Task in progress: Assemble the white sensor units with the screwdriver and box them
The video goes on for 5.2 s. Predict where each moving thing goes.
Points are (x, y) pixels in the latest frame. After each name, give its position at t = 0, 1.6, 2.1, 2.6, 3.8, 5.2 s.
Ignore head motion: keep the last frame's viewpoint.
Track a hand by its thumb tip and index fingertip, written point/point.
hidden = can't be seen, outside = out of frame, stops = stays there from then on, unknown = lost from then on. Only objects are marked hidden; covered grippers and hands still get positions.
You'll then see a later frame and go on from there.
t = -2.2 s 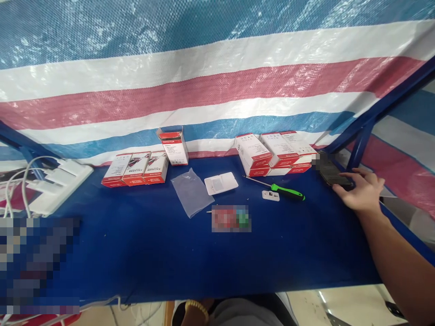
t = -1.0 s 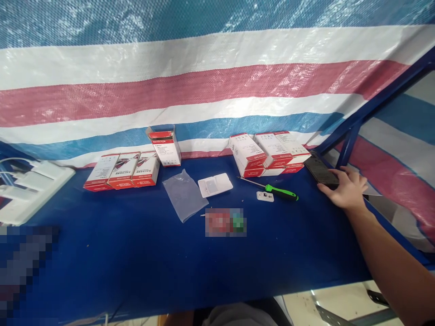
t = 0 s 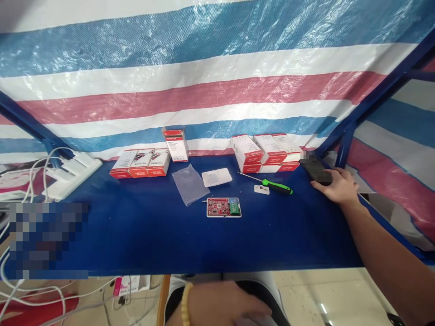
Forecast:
black smartphone: (315, 168) (319, 168) (318, 167) (317, 166) (314, 178) (314, 178)
left hand: outside/(274, 312) (180, 171)/(177, 163) (184, 172)/(182, 165) (201, 181)/(202, 172) (211, 198)/(213, 190) (222, 188)/(229, 187)
right hand: (311, 179)/(321, 170) (328, 176)/(336, 174) unknown

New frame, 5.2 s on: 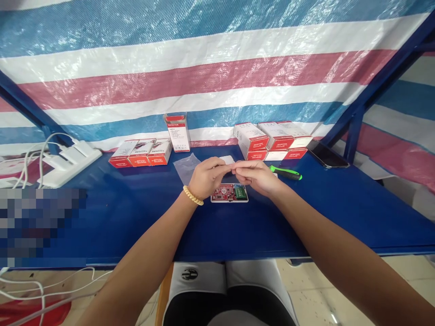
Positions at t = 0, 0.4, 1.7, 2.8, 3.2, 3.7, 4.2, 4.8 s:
green and black screwdriver: (276, 170) hidden hidden (255, 159) (253, 160) (246, 158) (248, 160) (256, 153)
left hand: (227, 168)/(234, 169) (211, 162)/(215, 162) (211, 160)/(206, 170) (215, 160)/(215, 163) (215, 161)/(214, 166) (208, 154)/(207, 162) (212, 159)/(208, 168) (222, 162)/(219, 171)
right hand: (235, 169)/(231, 170) (258, 171)/(264, 166) unknown

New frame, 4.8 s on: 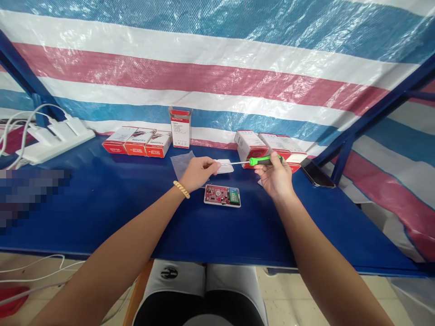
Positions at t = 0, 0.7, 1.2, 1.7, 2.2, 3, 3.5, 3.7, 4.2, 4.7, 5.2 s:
green and black screwdriver: (254, 161) (251, 159) (245, 157) (256, 160) (254, 160) (235, 162) (237, 161) (236, 161) (241, 160) (247, 158) (248, 159)
left hand: (220, 164)/(216, 173) (212, 207)/(217, 181) (215, 207)/(218, 189) (165, 152)/(127, 141) (189, 156)/(181, 142) (218, 210)/(220, 188) (216, 209)/(215, 193) (217, 209)/(218, 191) (213, 205)/(219, 184) (212, 201)/(222, 181) (212, 198)/(227, 176)
right hand: (272, 147)/(268, 155) (258, 135)/(267, 133) (250, 137)/(257, 130) (266, 141)/(272, 140) (263, 137)/(270, 135) (238, 144)/(242, 135) (241, 141)/(246, 132) (240, 142)/(245, 132) (246, 139)/(252, 130) (256, 135)/(262, 126) (257, 137)/(264, 127)

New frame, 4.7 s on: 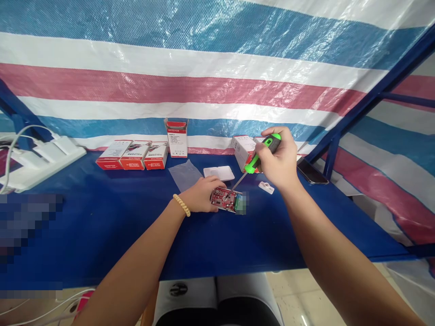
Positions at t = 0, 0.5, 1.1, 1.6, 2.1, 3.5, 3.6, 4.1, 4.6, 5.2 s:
green and black screwdriver: (250, 168) (251, 167) (268, 167) (273, 172) (266, 175) (242, 172) (241, 172) (230, 175) (230, 177) (234, 177)
left hand: (217, 211)/(226, 189) (217, 208)/(229, 184) (218, 215)/(221, 192) (217, 212)/(219, 197) stops
right hand: (257, 144)/(262, 136) (258, 146)/(264, 137) (279, 148)/(285, 145) (284, 153)/(289, 153) (277, 155)/(283, 154) (244, 155)/(251, 145) (243, 156)/(250, 146) (229, 164)/(232, 153) (230, 163)/(236, 154) (235, 161)/(242, 154)

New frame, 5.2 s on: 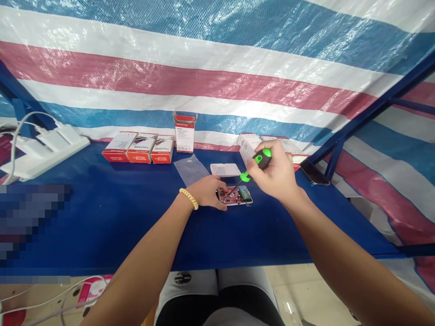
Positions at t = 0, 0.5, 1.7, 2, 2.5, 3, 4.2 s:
right hand: (249, 160)/(256, 153) (240, 158)/(253, 152) (242, 157)/(262, 163) (247, 157)/(249, 153) (246, 159)/(249, 155) (244, 154)/(246, 151) (240, 152)/(253, 155)

